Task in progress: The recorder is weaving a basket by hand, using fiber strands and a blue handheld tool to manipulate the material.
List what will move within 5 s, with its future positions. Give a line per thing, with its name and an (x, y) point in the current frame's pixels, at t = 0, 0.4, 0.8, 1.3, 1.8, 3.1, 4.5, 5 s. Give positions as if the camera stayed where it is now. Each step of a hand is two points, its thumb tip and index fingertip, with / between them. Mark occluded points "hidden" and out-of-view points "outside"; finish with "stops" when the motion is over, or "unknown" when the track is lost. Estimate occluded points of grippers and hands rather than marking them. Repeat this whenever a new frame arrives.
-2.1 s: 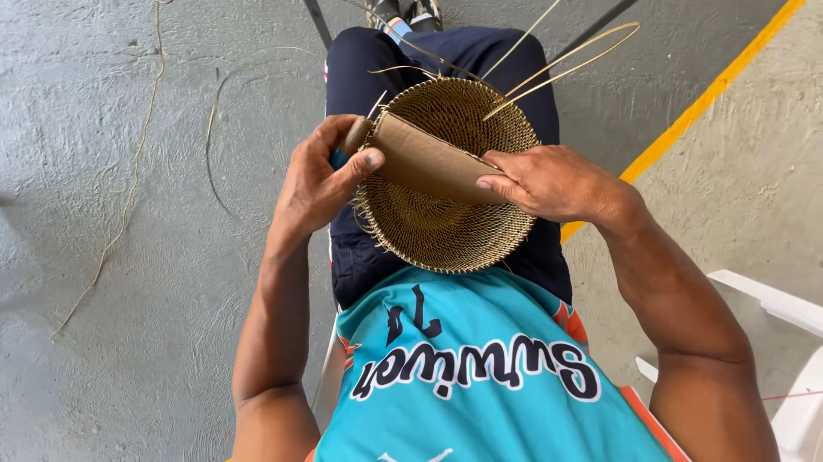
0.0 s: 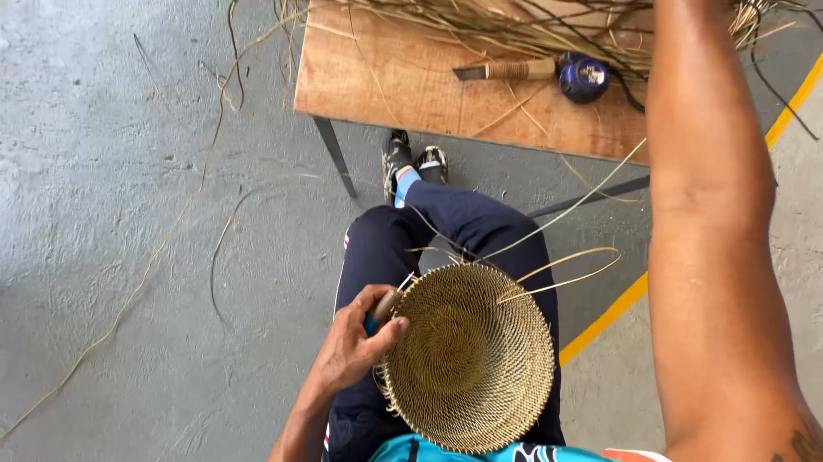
round woven basket: (468, 357) (474, 368) (486, 434) (458, 367) (474, 423) (477, 406) (475, 375) (475, 378)
blue-handled awl: (383, 307) (397, 312) (574, 434) outside outside stops
thin tan weaving strand: (572, 276) (572, 276) (572, 276) (572, 276) (571, 378) (583, 348) (531, 209) (500, 268)
left hand: (402, 322)/(395, 298) (395, 324)/(388, 304) (556, 407)/(545, 373) (502, 300)/(501, 283) (483, 344)/(480, 336) (490, 334)/(496, 317) (478, 296)/(512, 277) (476, 298)/(507, 279)

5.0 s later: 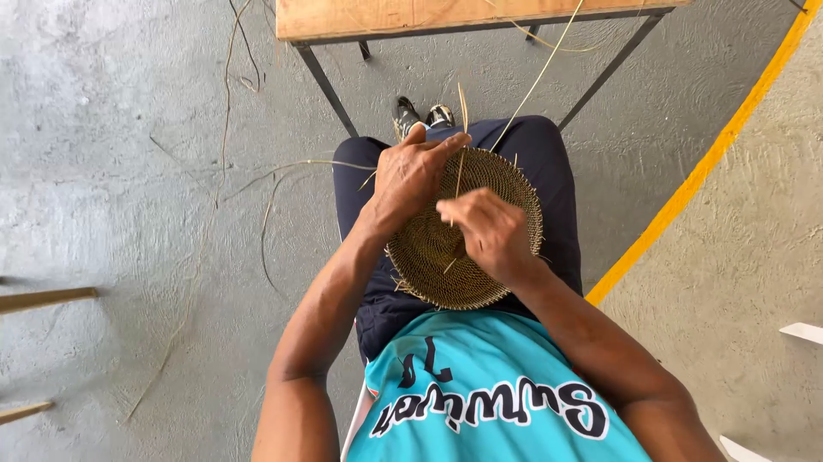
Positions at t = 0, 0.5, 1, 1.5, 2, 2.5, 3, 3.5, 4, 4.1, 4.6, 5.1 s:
thin tan weaving strand: (463, 128) (514, 226) (511, 278) (527, 271) (558, 277) (555, 260) (574, 245) (530, 246) (499, 278) (486, 273) (548, 252) (558, 214)
left hand: (445, 156)/(466, 128) (441, 154)/(467, 130) (459, 153)/(473, 131) (453, 179)/(462, 145) (454, 182)/(465, 142) (455, 183)/(465, 141) (455, 181)/(464, 142) (448, 185)/(461, 139) (447, 187)/(442, 167) (444, 184)/(437, 167) (453, 178)/(445, 162) (445, 185)/(457, 152)
right hand: (456, 207)/(446, 199) (591, 301)/(590, 289) (719, 187)/(699, 175) (498, 138)/(500, 135) (495, 146)/(497, 142) (485, 153)/(484, 154) (474, 156)/(477, 154) (501, 150)/(497, 138) (502, 190)/(507, 176) (500, 187)/(506, 174) (489, 175)/(494, 167) (480, 174)/(489, 162)

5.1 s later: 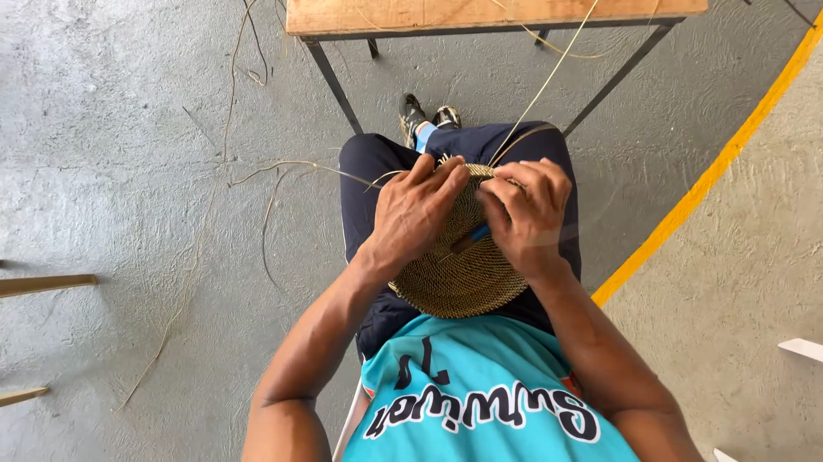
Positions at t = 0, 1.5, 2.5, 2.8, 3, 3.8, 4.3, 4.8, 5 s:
round woven basket: (464, 240) (457, 243) (469, 244) (475, 255) (469, 250) (471, 252) (472, 252) (471, 244) (469, 244)
thin tan weaving strand: (559, 231) (519, 80) (612, 255) (503, 269) (532, 233) (564, 219) (547, 213) (555, 213) (529, 231)
left hand: (449, 199)/(462, 168) (460, 170)/(465, 154) (463, 168)/(456, 165) (473, 180)/(470, 170) (465, 177)/(468, 162) (468, 177)/(467, 162) (463, 179)/(469, 159) (459, 176)/(470, 157) (463, 181)/(467, 160)
right hand: (483, 189)/(492, 178) (476, 170)/(482, 165) (611, 195)/(609, 185) (533, 152)/(529, 138) (510, 146)/(512, 141) (490, 160)/(487, 163) (487, 164)/(482, 165) (491, 165)/(488, 159) (492, 176)/(501, 167)

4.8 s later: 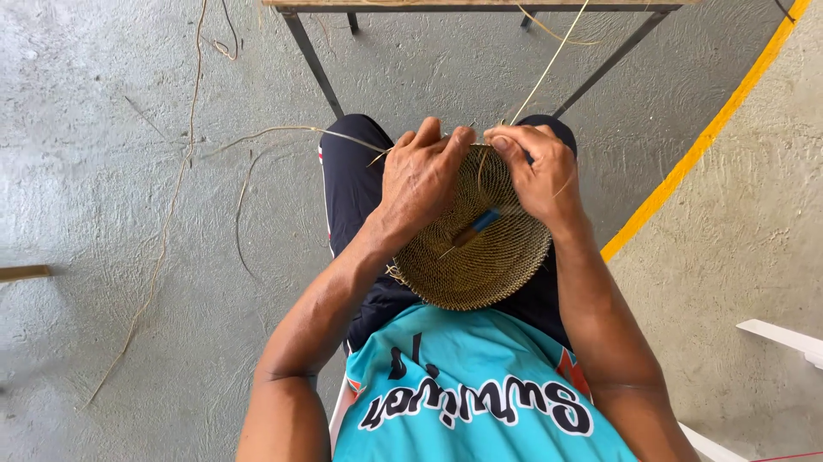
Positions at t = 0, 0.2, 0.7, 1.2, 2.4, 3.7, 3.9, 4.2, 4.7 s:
round woven basket: (468, 227) (467, 227) (462, 234) (460, 244) (470, 227) (463, 212) (470, 216) (464, 224) (469, 236)
thin tan weaving strand: (556, 195) (529, 214) (512, 223) (524, 247) (527, 63) (466, 159) (598, 218) (521, 273) (541, 234)
left hand: (456, 155)/(469, 135) (462, 161)/(467, 138) (455, 174)/(431, 168) (454, 186)/(434, 180) (456, 160)/(489, 133) (449, 137)/(470, 119) (448, 138)/(471, 123) (453, 141)/(470, 124) (465, 161)/(475, 140)
right hand: (490, 144)/(487, 138) (493, 155)/(502, 146) (492, 164)/(500, 158) (488, 185)/(495, 174) (490, 128)/(497, 126) (513, 183)/(510, 182) (712, 235)/(672, 228) (652, 147)/(637, 136) (493, 139)/(495, 134)

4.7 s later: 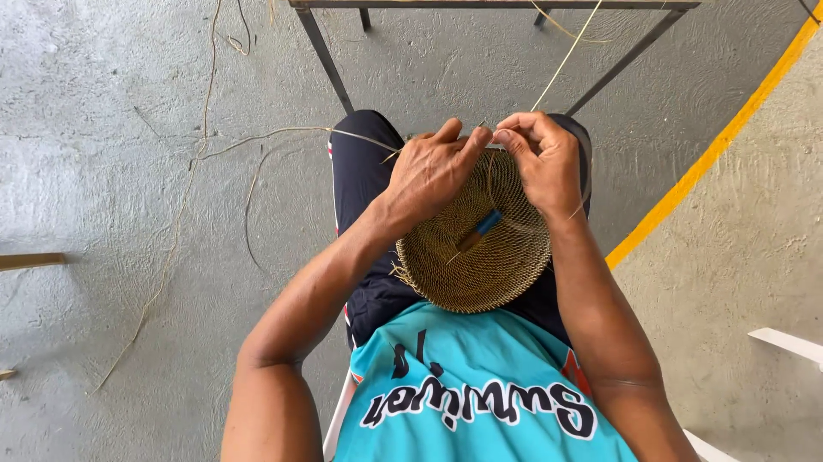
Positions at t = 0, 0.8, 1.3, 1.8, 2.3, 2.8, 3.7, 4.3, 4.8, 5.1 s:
thin tan weaving strand: (547, 228) (564, 210) (552, 196) (530, 46) (491, 88) hidden hidden (502, 88) (475, 174) (477, 201)
left hand: (471, 154)/(481, 132) (475, 157)/(477, 142) (465, 154)/(473, 136) (460, 148)/(459, 137) (461, 143)/(457, 134) (462, 146)/(459, 137) (459, 156)/(458, 139) (450, 158)/(453, 142) (451, 150)/(443, 144) (448, 147)/(440, 143)
right hand: (499, 132)/(502, 127) (493, 138)/(491, 138) (487, 135)/(485, 131) (470, 153)/(478, 141) (465, 168)/(468, 154) outside/(779, 221) (484, 125)/(480, 124) (469, 177)/(473, 165) (492, 205)/(499, 200) (541, 190)/(534, 194)

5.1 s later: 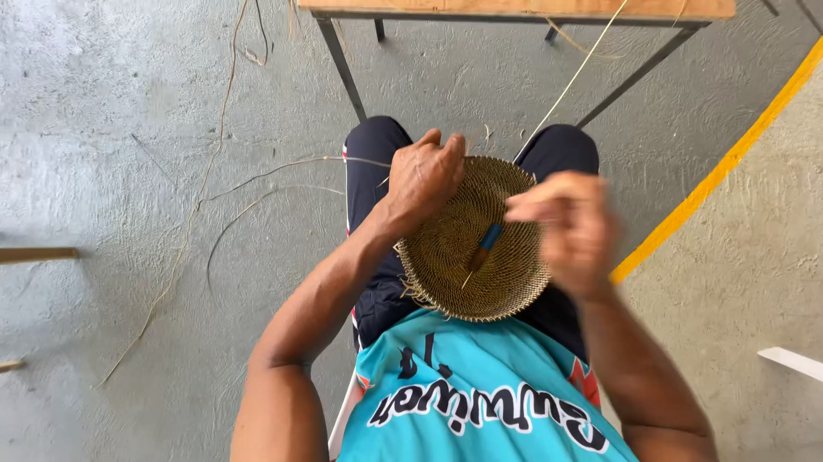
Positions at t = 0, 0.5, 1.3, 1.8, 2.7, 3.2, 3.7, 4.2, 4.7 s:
thin tan weaving strand: (489, 206) (492, 251) (529, 228) (539, 221) (562, 180) (532, 72) (577, 229) (484, 235) (530, 226)
left hand: (460, 152)/(453, 149) (473, 159)/(469, 147) (476, 166)/(479, 149) (460, 173)/(455, 159) (478, 166)/(476, 150) (475, 157)/(466, 151) (470, 158)/(461, 146) (483, 155)/(478, 139) (493, 166)/(484, 151)
right hand: (553, 196)/(545, 200) (622, 145)/(611, 140) (495, 146)/(499, 140) (507, 168)/(510, 150) (500, 180)/(510, 165) (487, 169)/(491, 162) (636, 250)/(616, 265) (568, 146)/(564, 131) (526, 136)/(528, 133)

